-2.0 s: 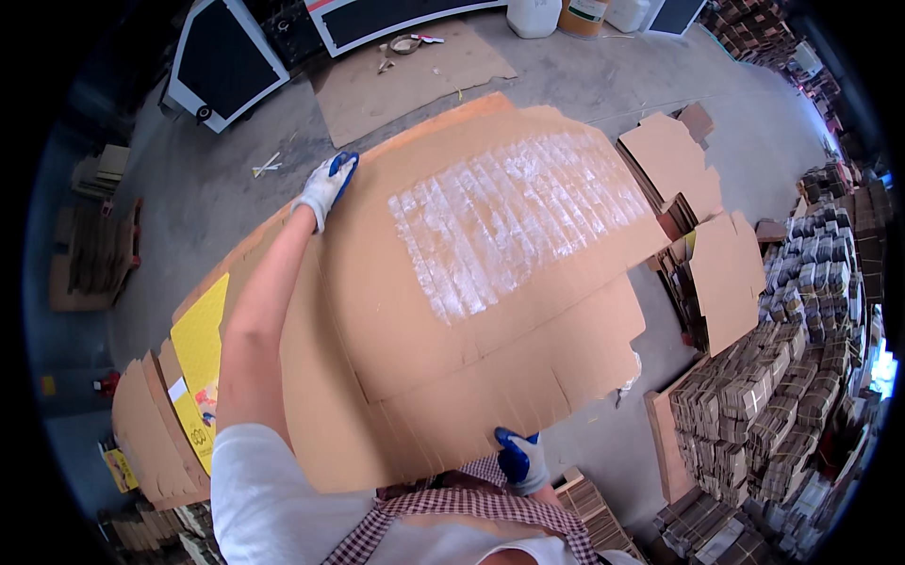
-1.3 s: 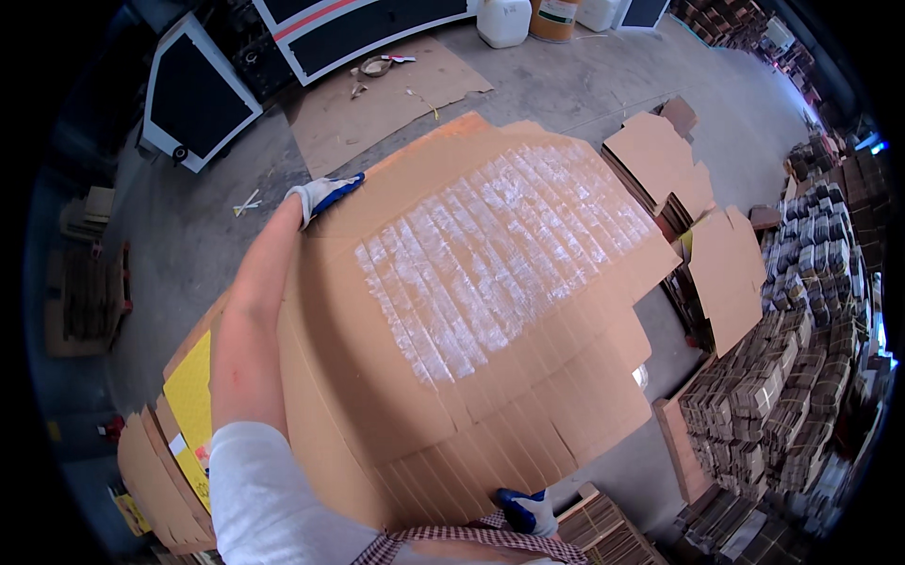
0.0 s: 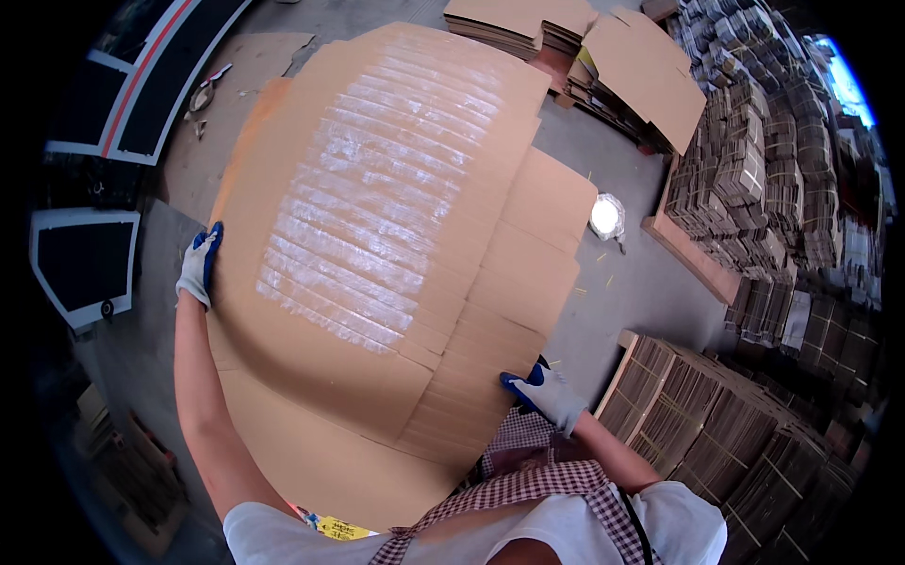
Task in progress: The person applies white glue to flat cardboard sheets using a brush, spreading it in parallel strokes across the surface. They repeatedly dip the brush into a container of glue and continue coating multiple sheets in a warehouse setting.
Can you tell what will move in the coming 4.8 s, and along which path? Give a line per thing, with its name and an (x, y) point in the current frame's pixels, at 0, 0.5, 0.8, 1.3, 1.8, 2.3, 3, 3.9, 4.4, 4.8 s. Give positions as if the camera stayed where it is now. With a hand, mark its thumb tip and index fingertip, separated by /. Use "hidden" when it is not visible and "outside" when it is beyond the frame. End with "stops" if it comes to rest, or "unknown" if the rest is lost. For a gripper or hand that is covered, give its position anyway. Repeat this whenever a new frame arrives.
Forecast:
stack of glue-coated cardboard sheets: (368, 290) (364, 289) (357, 292) (367, 290) (368, 289) (371, 288) (368, 288) (363, 298) (361, 310) (359, 335)
right hand: (509, 376)/(513, 369) (558, 339)/(557, 338) (577, 302)/(579, 288) (583, 299)/(573, 286) (583, 278)/(584, 260) (598, 277)/(587, 262) (590, 251)/(587, 235) (544, 255)/(524, 263) (564, 338)/(536, 318) (537, 378)/(542, 334)

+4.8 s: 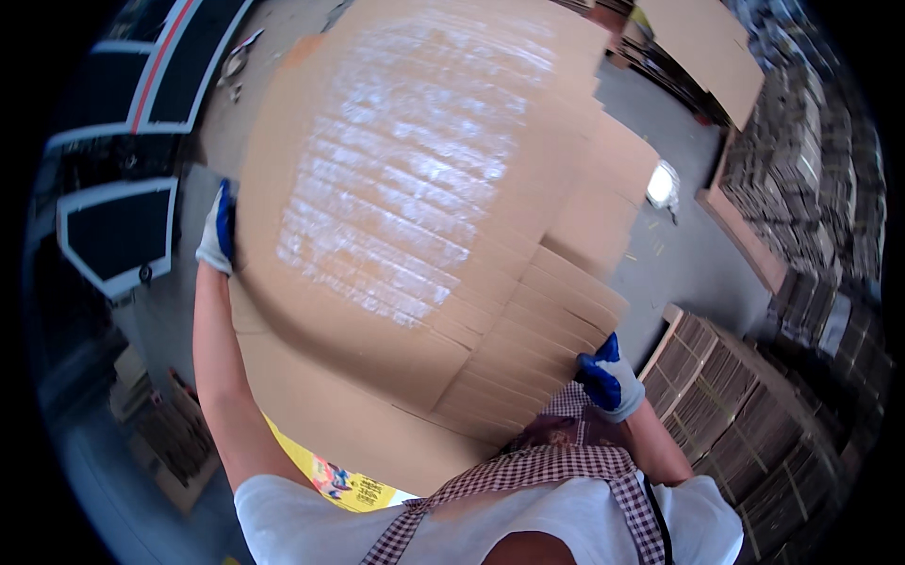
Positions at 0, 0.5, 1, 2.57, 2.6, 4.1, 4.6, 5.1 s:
stack of glue-coated cardboard sheets: (389, 304) (392, 306) (408, 308) (445, 309) (448, 303) (507, 297) (367, 549) (367, 549)
glue-edged cardboard sheet: hidden hidden hidden hidden hidden (532, 344) (538, 374) (559, 394)
left hand: (229, 192)/(249, 186) (243, 206)/(250, 200) (265, 200)/(246, 203) (269, 384)/(274, 400) (274, 383)/(279, 401) (442, 415)/(423, 431) (564, 397)/(569, 387) (629, 405)/(626, 397)
right hand: (578, 358)/(587, 309) (572, 376)/(573, 337) (578, 380)/(569, 355) (486, 134)/(461, 130) (477, 125)/(457, 126) (519, 221)/(474, 206) (627, 351)/(628, 333) (654, 343)/(642, 340)

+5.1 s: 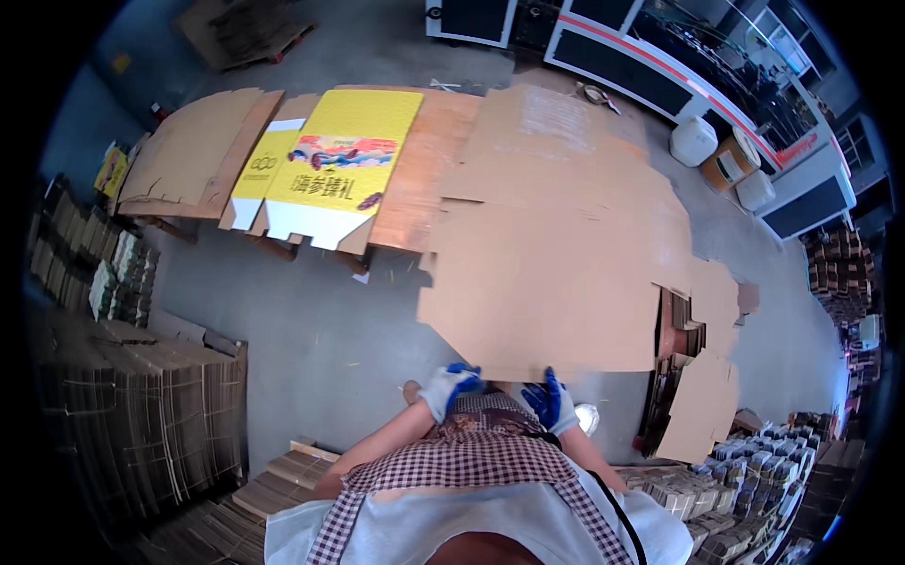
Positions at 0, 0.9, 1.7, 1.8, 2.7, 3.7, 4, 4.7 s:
glue-edged cardboard sheet: (544, 254) (398, 155) (384, 166) (356, 163) (364, 163) (398, 199) (398, 209) (398, 209)
plain die-cut cardboard sheet: (191, 148) (191, 148) (197, 160) (196, 165) (237, 164) (257, 183) (267, 170) (273, 161)
left hand: (477, 379)/(480, 376) (257, 284)/(263, 283) (217, 211)/(206, 199) (216, 219)/(204, 207) (212, 242)/(216, 239) (296, 231)/(318, 207) (288, 181)/(301, 159) (293, 166)/(302, 146)
right hand: (547, 369)/(532, 370) (495, 199)/(499, 188) (399, 200)/(413, 186) (368, 199)/(379, 184) (259, 241)/(268, 236) (245, 258)/(254, 255) (241, 243)/(254, 242) (243, 244)/(258, 245)

